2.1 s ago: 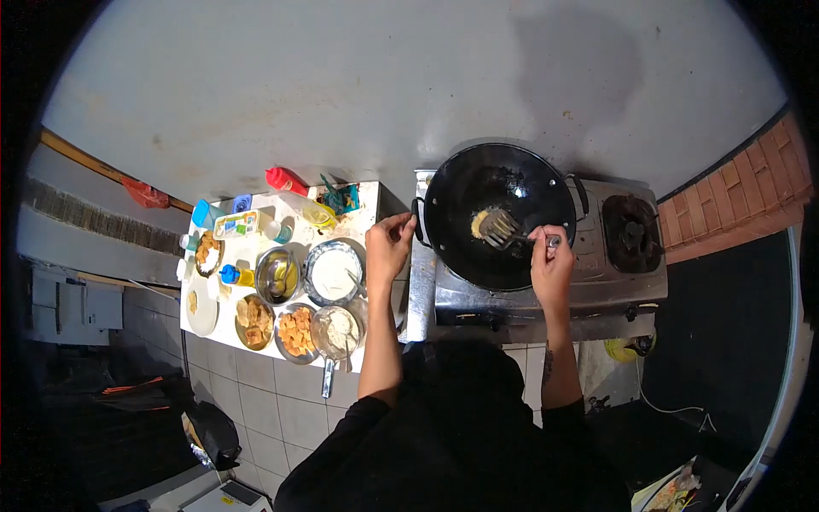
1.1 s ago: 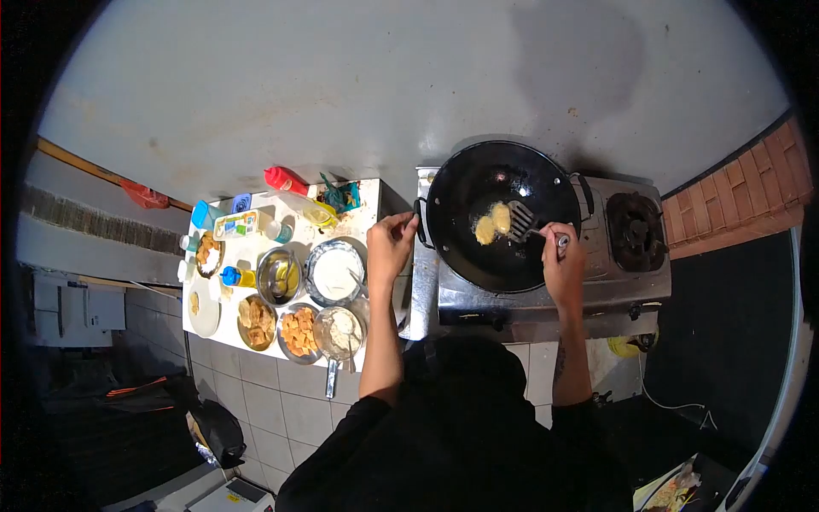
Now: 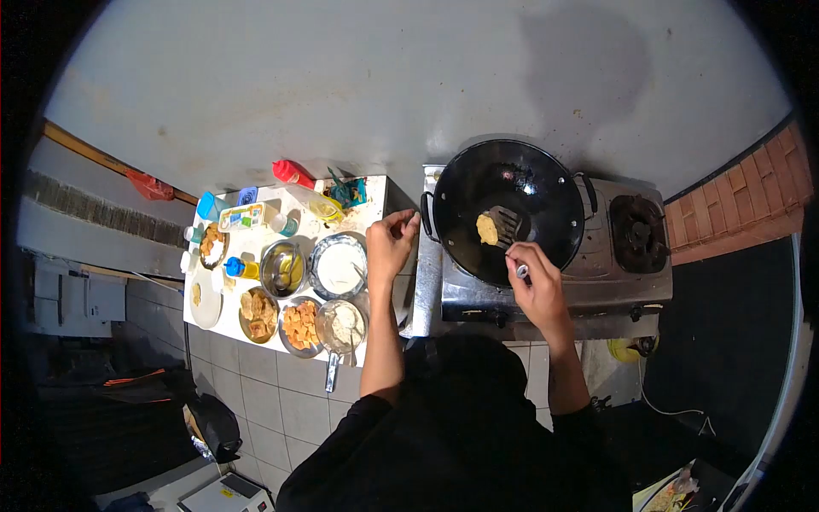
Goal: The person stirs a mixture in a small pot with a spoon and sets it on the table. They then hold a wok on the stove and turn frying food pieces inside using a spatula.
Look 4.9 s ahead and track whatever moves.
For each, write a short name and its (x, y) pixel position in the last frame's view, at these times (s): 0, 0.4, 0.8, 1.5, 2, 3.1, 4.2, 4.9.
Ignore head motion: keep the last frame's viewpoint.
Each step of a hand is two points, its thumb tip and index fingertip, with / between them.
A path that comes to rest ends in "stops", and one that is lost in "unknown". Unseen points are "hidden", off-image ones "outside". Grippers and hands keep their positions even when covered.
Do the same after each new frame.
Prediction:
slotted metal spatula: (511, 243) (494, 247) (495, 250) (522, 243) (530, 236) (527, 239) (534, 213) (519, 202)
golden battered food piece: (506, 215) (490, 225) (501, 214) (501, 214) (501, 214) (501, 214) (501, 214) (479, 206)
left hand: (417, 218)/(408, 212) (413, 219)/(405, 213) (414, 219)/(407, 213) (421, 220)/(413, 214) (424, 218)/(415, 213) (424, 220)/(417, 216) (411, 234)/(404, 235) (402, 219)/(397, 218)
right hand: (508, 263)/(514, 253) (489, 297)/(485, 282) (492, 304)/(489, 290) (547, 242)/(547, 242) (559, 238)/(557, 237) (564, 238)/(558, 239) (563, 200)/(558, 201) (540, 214)/(536, 212)

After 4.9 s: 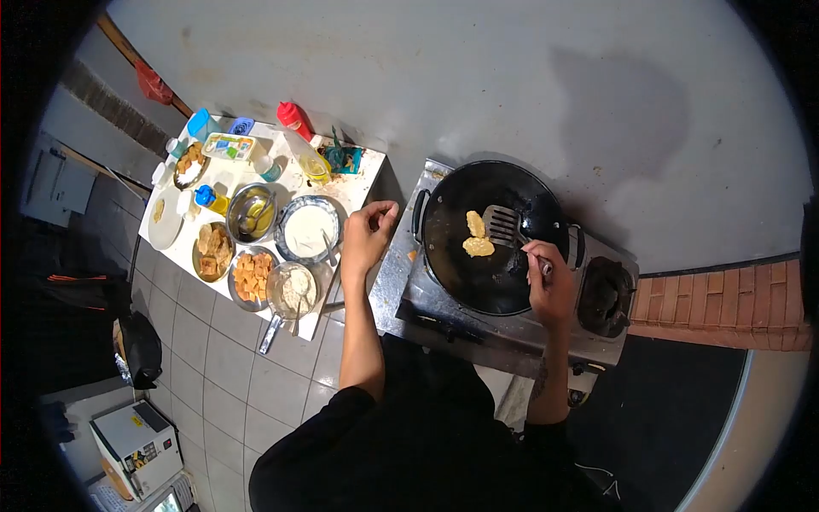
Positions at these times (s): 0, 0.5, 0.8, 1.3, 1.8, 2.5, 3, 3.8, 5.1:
slotted metal spatula: (518, 237) (507, 240) (513, 246) (542, 266) (524, 275) (525, 280) (536, 277) (529, 242) (527, 261)
golden battered food piece: (479, 246) (479, 246) (479, 246) (479, 246) (479, 246) (496, 255) (499, 263) (499, 255) (490, 258)
left hand: (395, 210)/(389, 206) (391, 211)/(386, 206) (393, 214)/(386, 211) (388, 216)/(380, 213) (400, 215)/(393, 211) (411, 219)/(402, 216) (419, 221)/(410, 218) stops
right hand: (534, 256)/(531, 253) (513, 278)/(513, 269) (517, 281)/(518, 273) (549, 286)/(550, 282) (544, 287)/(544, 285) (553, 285)/(551, 285) (568, 282)/(565, 281) (545, 251)/(546, 248) (557, 265)/(556, 265)

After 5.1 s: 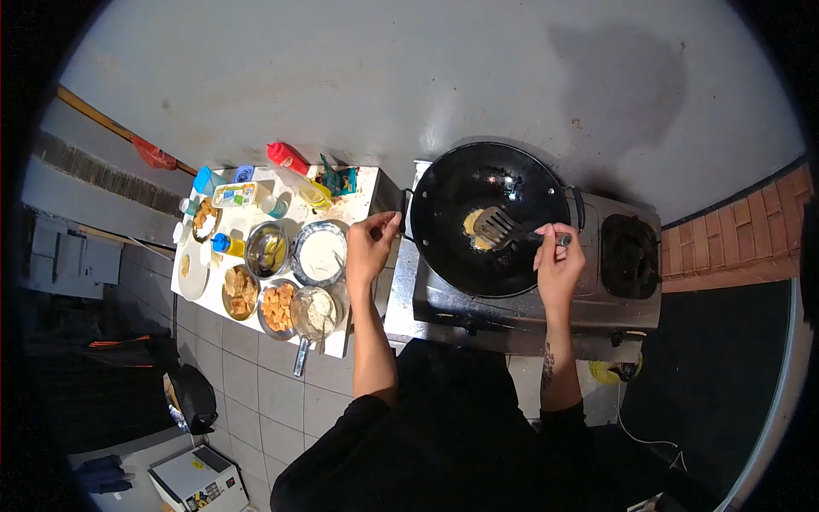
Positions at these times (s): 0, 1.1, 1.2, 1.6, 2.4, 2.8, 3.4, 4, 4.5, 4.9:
slotted metal spatula: (514, 233) (508, 231) (505, 234) (504, 239) (505, 238) (511, 240) (519, 252) (500, 245) stops
left hand: (399, 216)/(391, 214) (400, 220)/(391, 215) (399, 219)/(391, 215) (401, 220)/(392, 216) (402, 215)/(393, 213) (365, 217)/(359, 216) (355, 224)/(350, 221) (368, 225)/(362, 222) (374, 226)/(369, 224) (377, 228)/(371, 225)
right hand: (547, 229)/(546, 229) (542, 225)/(542, 225) (541, 227)/(539, 229) (540, 246)/(540, 247) (539, 243)/(540, 242) (550, 238)/(550, 240) (565, 247)/(559, 252) (531, 241)/(532, 258) stops

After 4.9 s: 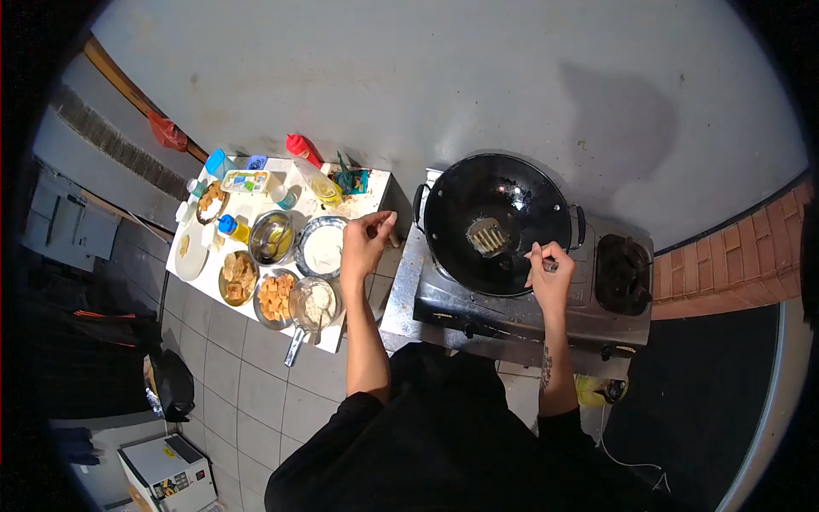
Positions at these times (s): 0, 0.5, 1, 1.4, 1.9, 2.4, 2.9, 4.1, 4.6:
slotted metal spatula: (508, 247) (527, 251) (524, 256) (512, 245) (511, 244) (512, 242) (544, 256) (527, 253) (535, 251)
golden battered food piece: (490, 242) (490, 242) (490, 242) (490, 242) (490, 242) (490, 242) (490, 242) (490, 242) (507, 239)
left hand: (395, 217)/(388, 216) (392, 217)/(386, 214) (407, 218)/(401, 215) (416, 211)/(410, 213) (418, 207)/(410, 214) (417, 209)/(410, 217) (402, 209)/(395, 214) (417, 211)/(411, 216) (398, 207)/(392, 210)
right hand: (532, 246)/(537, 264) (560, 247)/(555, 254) (552, 249)/(539, 260) (531, 237)/(526, 252) (530, 242)/(535, 257) (540, 236)/(536, 255) (565, 241)/(560, 257) (554, 235)/(561, 252) (562, 227)/(556, 246)

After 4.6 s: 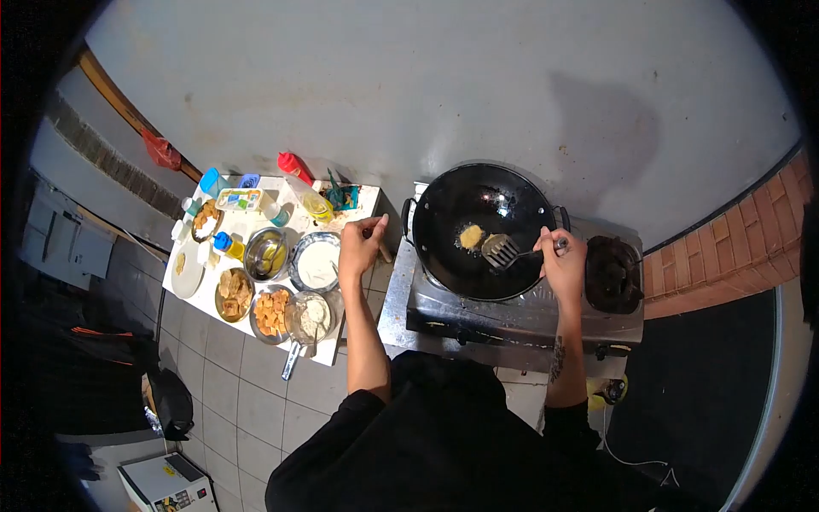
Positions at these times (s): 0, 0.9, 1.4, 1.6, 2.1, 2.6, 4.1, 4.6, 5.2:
golden battered food piece: (493, 244) (497, 243) (486, 254) (487, 258) (489, 256) (491, 259) (480, 240) (480, 240) (477, 230)
right hand: (544, 229)/(540, 247) (528, 245)/(530, 255) (523, 296)/(514, 291) (530, 303)/(521, 301) (536, 292)/(527, 290) (539, 296)/(530, 294) (534, 253)/(539, 259) (511, 234)/(521, 244) (538, 243)/(534, 242)

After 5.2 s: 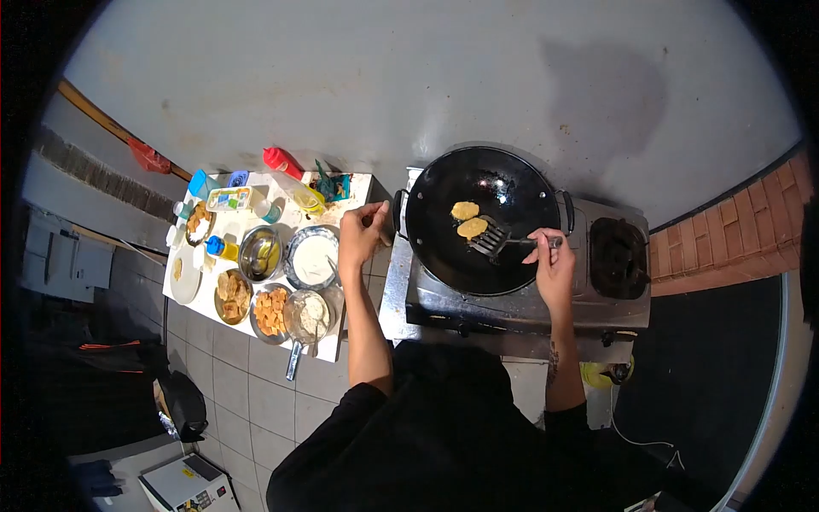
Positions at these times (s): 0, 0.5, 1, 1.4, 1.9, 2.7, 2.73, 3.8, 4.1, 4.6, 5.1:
slotted metal spatula: (507, 239) (521, 247) (485, 259) (503, 252) (497, 262) (495, 256) (495, 256) (518, 252) (499, 243) stops
golden battered food piece: (472, 228) (496, 229) (457, 244) (454, 255) (463, 246) (467, 240) stops
left hand: (387, 206)/(381, 206) (381, 204)/(375, 205) (380, 207)/(374, 207) (377, 212)/(372, 213) (374, 218)/(370, 219) (380, 216)/(377, 216) (380, 216)/(377, 216) (391, 215)/(390, 215) (392, 217)/(388, 218) (393, 215)/(389, 217) (397, 221)/(388, 219)
right hand: (540, 235)/(536, 234) (521, 289)/(517, 271) (485, 321)/(476, 303) (508, 313)/(504, 296) (512, 275)/(515, 266) (526, 245)/(524, 249) (526, 244)/(525, 249) (551, 241)/(547, 245) (526, 235)/(524, 237) (523, 236)/(523, 239) (528, 244)/(527, 239)

